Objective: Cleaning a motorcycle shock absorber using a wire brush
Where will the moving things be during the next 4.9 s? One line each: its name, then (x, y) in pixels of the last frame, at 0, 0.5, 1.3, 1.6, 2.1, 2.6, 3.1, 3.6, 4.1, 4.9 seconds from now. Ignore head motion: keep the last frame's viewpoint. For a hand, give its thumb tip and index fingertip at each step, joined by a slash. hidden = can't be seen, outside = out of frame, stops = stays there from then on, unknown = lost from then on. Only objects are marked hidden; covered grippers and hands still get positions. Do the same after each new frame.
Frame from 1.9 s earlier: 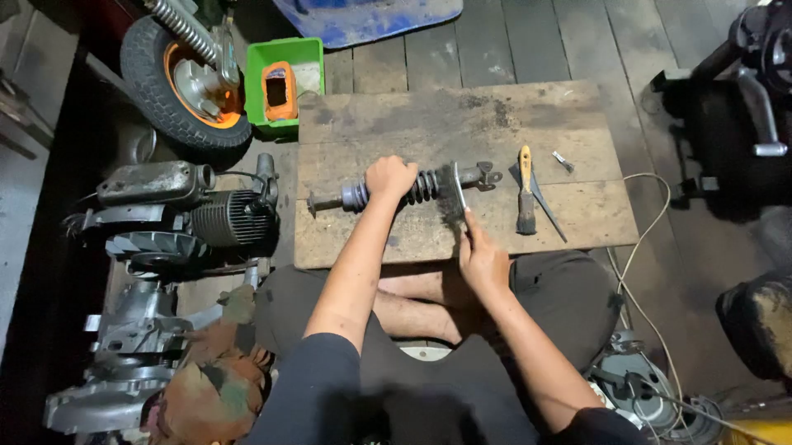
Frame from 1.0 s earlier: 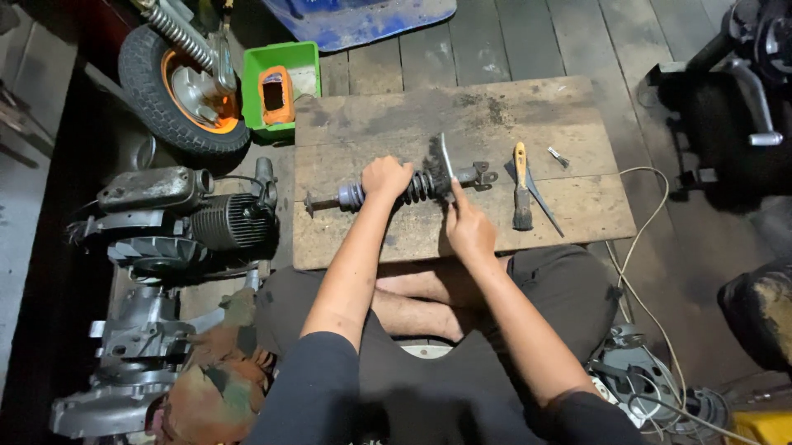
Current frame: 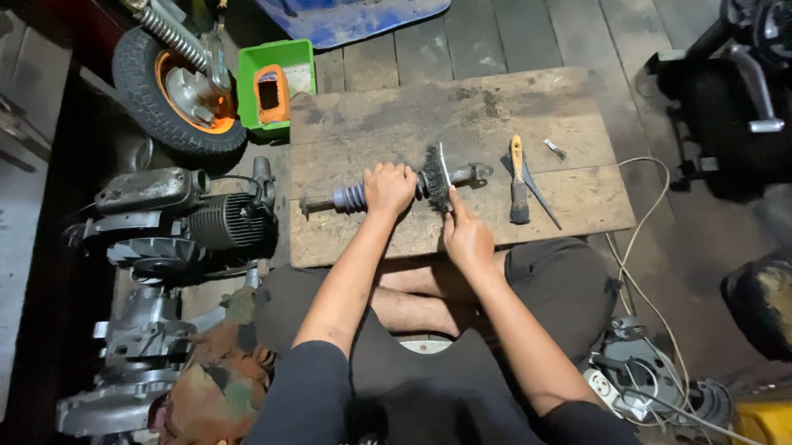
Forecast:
wire brush with metal handle: (444, 174) (449, 198) (456, 191) (453, 149) (467, 169) (452, 195) (438, 160) (439, 167) (450, 190) (450, 167)
right hand: (449, 219)/(449, 189) (463, 245)/(457, 212) (464, 236)/(463, 206) (456, 190)/(459, 161) (465, 214)/(470, 186) (465, 236)/(461, 209) (446, 201)/(445, 174) (448, 211)/(446, 180) (464, 236)/(459, 205) (462, 216)/(459, 185)

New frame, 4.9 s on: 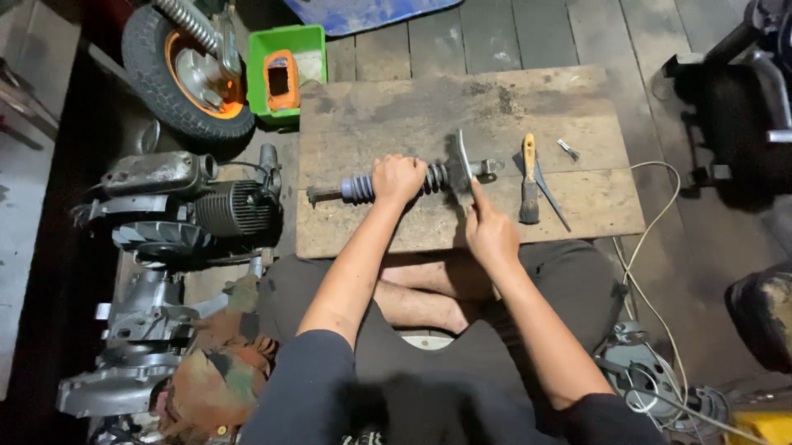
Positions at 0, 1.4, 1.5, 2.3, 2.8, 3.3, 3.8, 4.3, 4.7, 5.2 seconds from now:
wire brush with metal handle: (465, 163) (455, 147) (450, 155) (457, 189) (449, 167) (453, 153) (459, 165) (457, 192) (450, 155) (461, 155)
left hand: (418, 162)/(413, 172) (417, 155)/(408, 159) stops
right hand: (475, 213)/(474, 181) (458, 193)/(461, 162) (455, 200)/(454, 169) (467, 236)/(463, 203) (452, 213)/(451, 181) (457, 196)/(459, 167) (464, 213)/(465, 180) (468, 238)/(466, 207) (455, 198)/(454, 167) (464, 207)/(467, 175)

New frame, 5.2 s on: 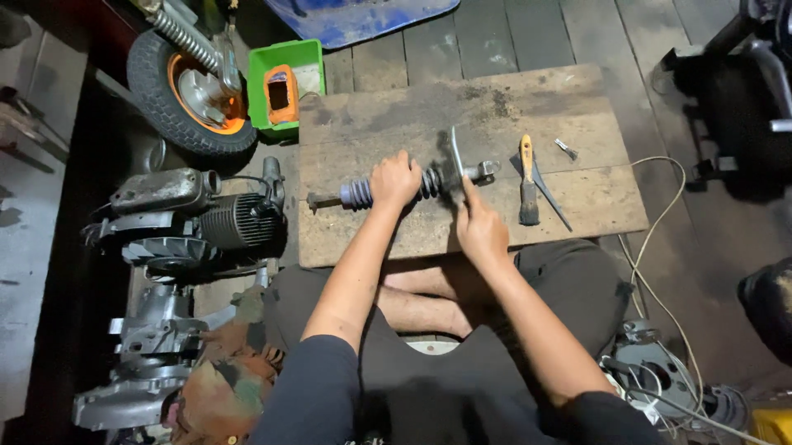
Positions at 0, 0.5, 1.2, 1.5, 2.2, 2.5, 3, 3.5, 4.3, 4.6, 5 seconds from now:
wire brush with metal handle: (457, 161) (456, 193) (456, 189) (445, 168) (446, 174) (454, 203) (451, 195) (442, 172) (452, 193) (453, 162) (453, 200)
right hand: (463, 213)/(464, 180) (469, 238)/(465, 207) (466, 236)/(464, 203) (457, 213)/(453, 180) (455, 217)/(452, 187) (468, 250)/(464, 218) (463, 243)/(458, 212) (453, 218)/(447, 185) (465, 242)/(460, 208) (461, 209)/(461, 177) (466, 248)/(462, 213)

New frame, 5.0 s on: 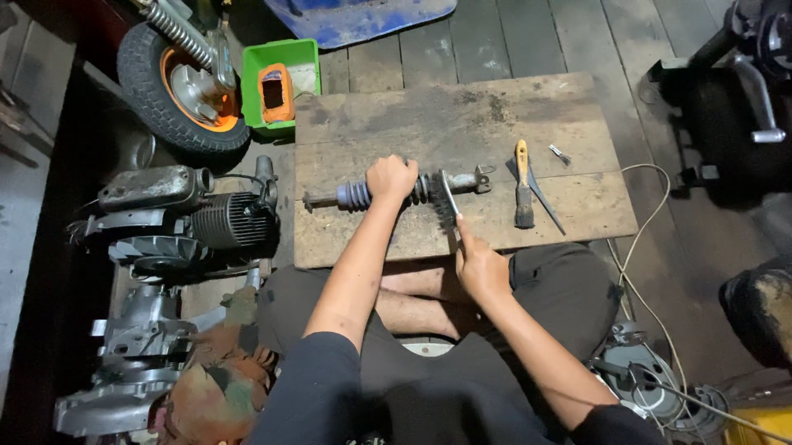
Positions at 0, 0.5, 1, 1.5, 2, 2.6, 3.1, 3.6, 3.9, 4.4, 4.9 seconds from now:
wire brush with metal handle: (450, 203) (446, 188) (442, 162) (450, 162) (455, 190) (463, 185) (449, 199) (449, 198) (442, 175) (442, 172) (444, 179)
right hand: (463, 251)/(459, 217) (457, 232)/(452, 200) (449, 205)/(448, 174) (458, 206)/(458, 176) (467, 237)/(463, 209) (478, 232)/(472, 202) (462, 250)/(459, 214) (461, 249)/(457, 216) (446, 220)/(446, 190) (449, 214)/(449, 186) (452, 223)/(450, 193)

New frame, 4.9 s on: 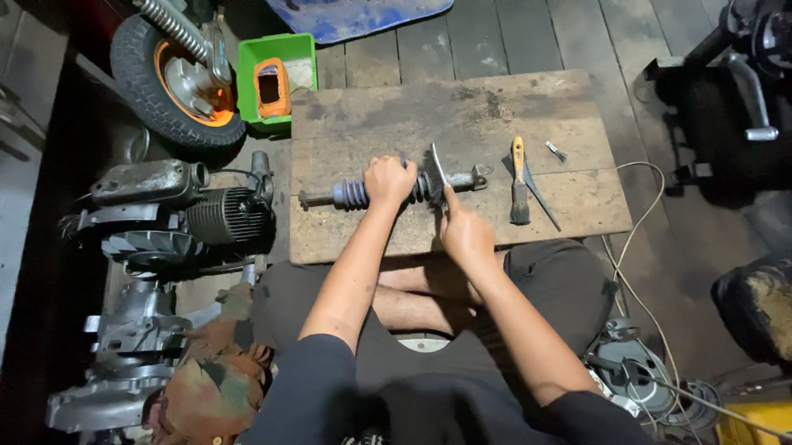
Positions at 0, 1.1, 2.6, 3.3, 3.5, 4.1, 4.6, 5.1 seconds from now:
wire brush with metal handle: (439, 174) (436, 175) (443, 190) (441, 174) (445, 188) stops
right hand: (447, 218)/(445, 188) (444, 224)/(445, 190) (451, 240)/(451, 206) (447, 219)/(447, 187) (451, 233)/(452, 203) (456, 246)/(456, 212) (452, 240)/(454, 209) (453, 237)/(452, 206)

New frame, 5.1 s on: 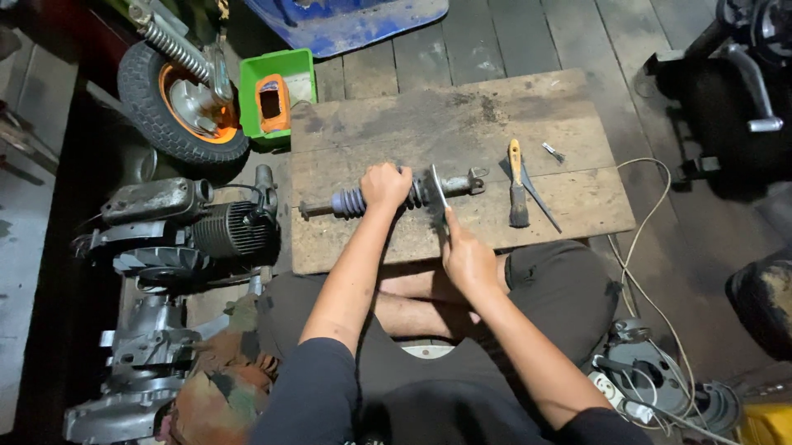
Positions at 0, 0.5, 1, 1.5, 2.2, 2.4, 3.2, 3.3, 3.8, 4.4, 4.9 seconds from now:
wire brush with metal handle: (441, 197) (439, 194) (435, 191) (432, 184) (439, 200) (434, 181) (440, 197) (438, 196) (440, 203) stops
right hand: (450, 243)/(448, 212) (447, 238)/(445, 206) (445, 237)/(443, 204) (444, 233)/(442, 199) (449, 249)/(447, 216) (442, 227)/(441, 195) (450, 242)/(447, 212) (448, 244)/(446, 210) (451, 251)/(450, 216) (452, 247)/(451, 215) (451, 253)/(450, 219)

